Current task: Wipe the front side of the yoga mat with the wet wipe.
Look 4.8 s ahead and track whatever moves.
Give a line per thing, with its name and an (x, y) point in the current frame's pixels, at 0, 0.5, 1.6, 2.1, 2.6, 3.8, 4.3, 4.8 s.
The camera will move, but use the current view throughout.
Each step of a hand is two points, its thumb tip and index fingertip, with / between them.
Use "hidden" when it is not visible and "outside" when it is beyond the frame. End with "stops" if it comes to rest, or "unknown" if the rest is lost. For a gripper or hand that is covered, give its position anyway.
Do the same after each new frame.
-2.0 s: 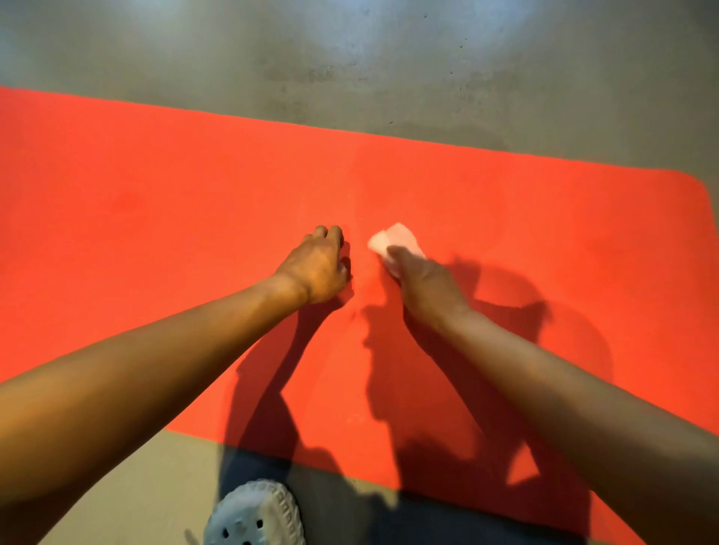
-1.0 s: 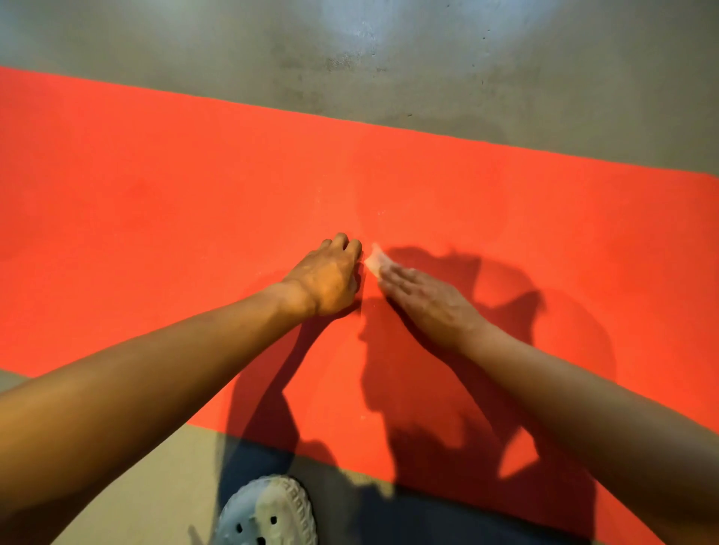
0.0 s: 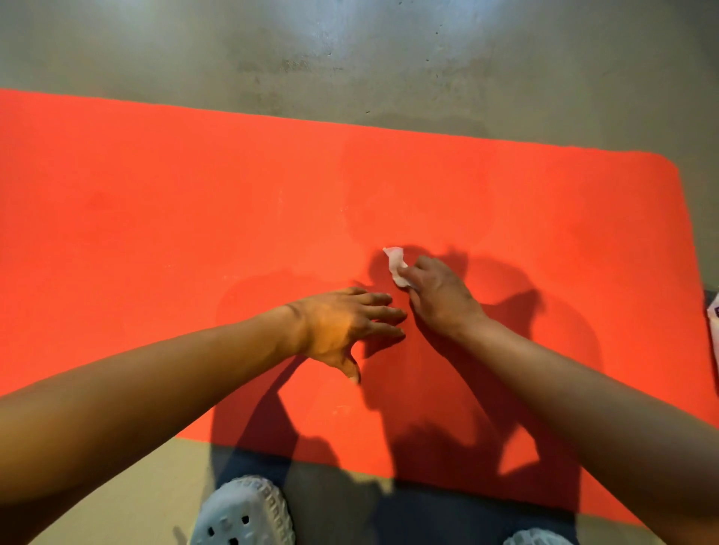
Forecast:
white wet wipe: (397, 265) (435, 251) (383, 230) (381, 217) (366, 208) (357, 209) (380, 175) (397, 161)
left hand: (360, 383)/(399, 328) (374, 389)/(414, 334) (365, 234)/(357, 236) (357, 257)/(350, 241) (359, 273)/(349, 231) (358, 275)/(348, 230) (357, 276)/(354, 221) (353, 274)/(364, 197)
right hand: (414, 288)/(401, 281) (451, 260)/(447, 258) (388, 253)/(380, 263) (385, 242)/(379, 246) (377, 227)/(371, 233) (370, 234)/(362, 239) (387, 206)/(383, 212) (414, 183)/(409, 188)

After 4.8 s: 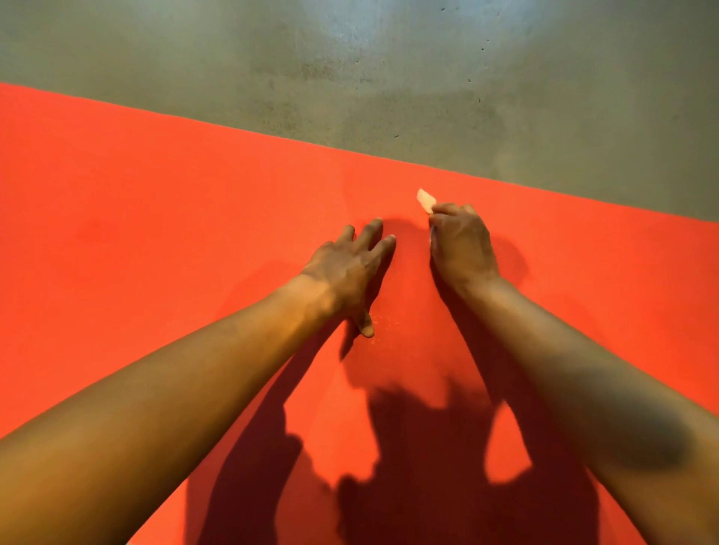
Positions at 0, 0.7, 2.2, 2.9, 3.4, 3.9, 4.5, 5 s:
white wet wipe: (427, 201) (415, 192) (451, 201) (382, 309) (369, 351) (360, 376) (355, 399) (384, 370)
left hand: (364, 339)/(384, 242) (378, 318)/(401, 240) (381, 321)/(386, 257) (355, 312)/(356, 300) (338, 339)/(349, 322) (337, 352)/(349, 334) (344, 369)/(350, 334) (364, 447)/(365, 331)
right hand: (445, 229)/(437, 234) (417, 218)/(408, 220) (453, 229)/(444, 226) (399, 342)/(386, 346) (387, 381)/(371, 387) (377, 411)/(363, 418) (370, 425)/(364, 437) (398, 402)/(385, 406)

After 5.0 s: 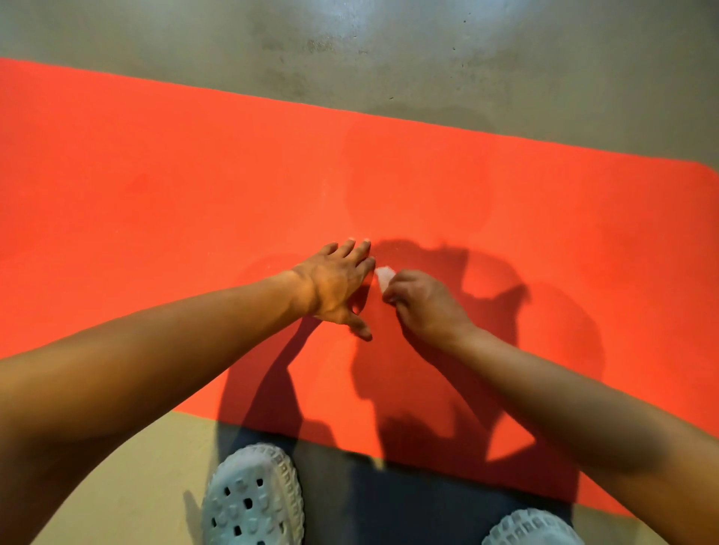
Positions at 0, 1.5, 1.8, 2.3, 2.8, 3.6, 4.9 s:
white wet wipe: (385, 278) (429, 229) (412, 251) (410, 274) (412, 270) (405, 269) (321, 258)
left hand: (372, 334)/(369, 253) (422, 310)/(405, 217) (418, 311)/(392, 246) (389, 399)/(394, 359) (389, 422)/(390, 377) (386, 297)/(379, 296) (273, 222)/(287, 208)
right hand: (397, 301)/(387, 306) (449, 241)/(437, 232) (419, 258)/(412, 263) (420, 288)/(415, 282) (425, 284)/(420, 277) (424, 285)/(416, 285) (329, 263)/(335, 263)

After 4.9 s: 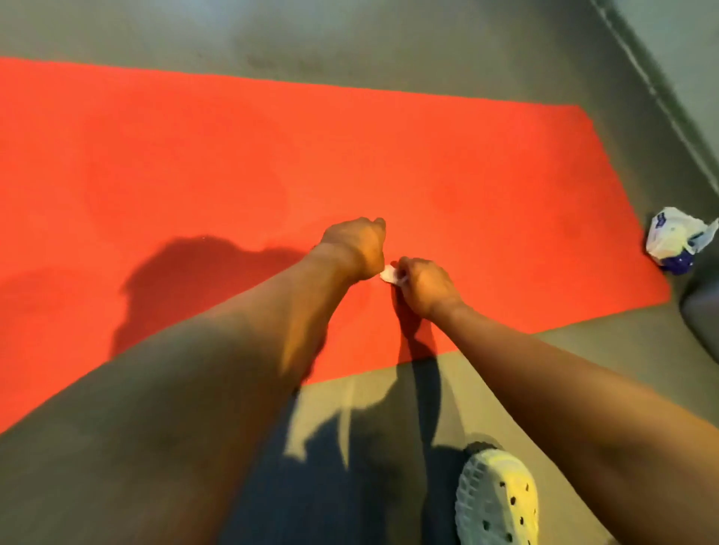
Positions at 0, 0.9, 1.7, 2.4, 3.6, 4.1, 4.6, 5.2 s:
white wet wipe: (390, 274) (375, 235) (350, 234) (404, 264) (469, 289) (450, 307) (428, 308) (364, 296)
left hand: (365, 249)/(365, 234) (344, 273)/(334, 238) (344, 268)/(338, 227) (345, 266)/(343, 248) (386, 300)/(380, 287) (403, 298)/(398, 287) (398, 301)/(392, 289) (343, 299)/(336, 286)
right hand: (403, 277)/(404, 276) (384, 250)/(374, 247) (367, 243)/(358, 243) (424, 273)/(420, 272) (475, 294)/(477, 292) (451, 305)/(457, 304) (445, 314)/(438, 299) (387, 296)/(383, 293)

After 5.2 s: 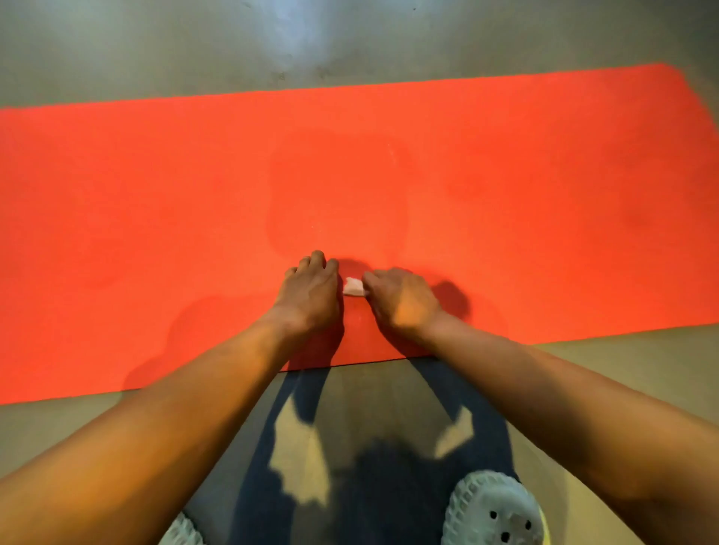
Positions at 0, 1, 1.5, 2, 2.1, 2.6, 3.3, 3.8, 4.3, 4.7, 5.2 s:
white wet wipe: (355, 288) (351, 274) (332, 274) (337, 260) (320, 297) (316, 313) (290, 312) (273, 330) hidden hidden hidden
left hand: (332, 290)/(328, 277) (311, 292)/(310, 274) (309, 294)/(308, 277) (294, 294)/(293, 269) (287, 296)/(285, 271) (262, 303)/(261, 287) (250, 309)/(247, 290) (243, 312)/(241, 287) (243, 313)/(238, 281) (242, 315)/(240, 287) (243, 316)/(236, 287)
right hand: (379, 289)/(376, 285) (365, 284)/(363, 276) (344, 281)/(339, 275) (346, 273)/(335, 270) (331, 298)/(325, 300) (328, 321)/(326, 329) (300, 315)/(298, 321) (276, 333)/(287, 341) (286, 290)/(290, 298) (287, 278)/(290, 286) (280, 291)/(286, 300)

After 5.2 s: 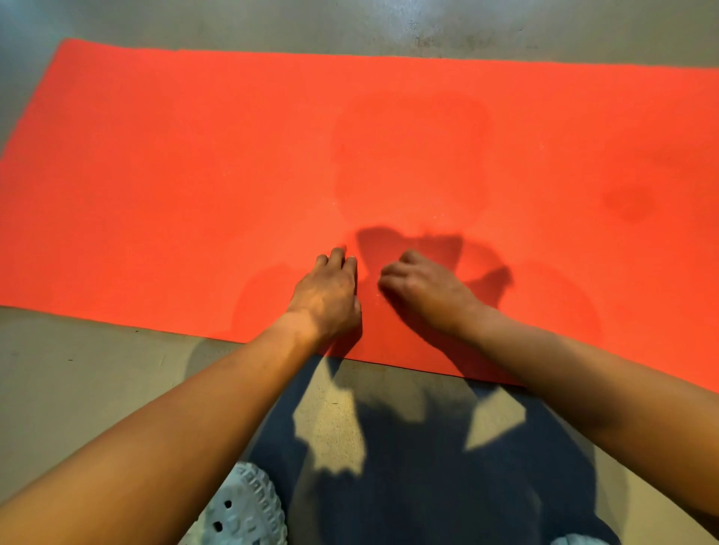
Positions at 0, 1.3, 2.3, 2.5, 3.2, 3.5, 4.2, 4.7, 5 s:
white wet wipe: hidden (475, 254) (448, 281) (453, 264) (443, 267) (439, 263) (445, 234) (449, 212) (399, 263)
left hand: (352, 298)/(348, 265) (387, 294)/(386, 271) (395, 311)/(417, 285) (403, 301)/(410, 291) (395, 284)/(393, 278) (401, 317)/(384, 312) (399, 270)/(390, 268) (387, 264)/(387, 250) (390, 269)/(394, 237)
right hand: (394, 280)/(396, 290) (480, 270)/(475, 274) (454, 294)/(450, 298) (463, 277)/(457, 285) (446, 287)/(444, 294) (445, 271)/(447, 281) (454, 251)/(447, 255) (458, 232)/(448, 236) (405, 281)/(403, 284)

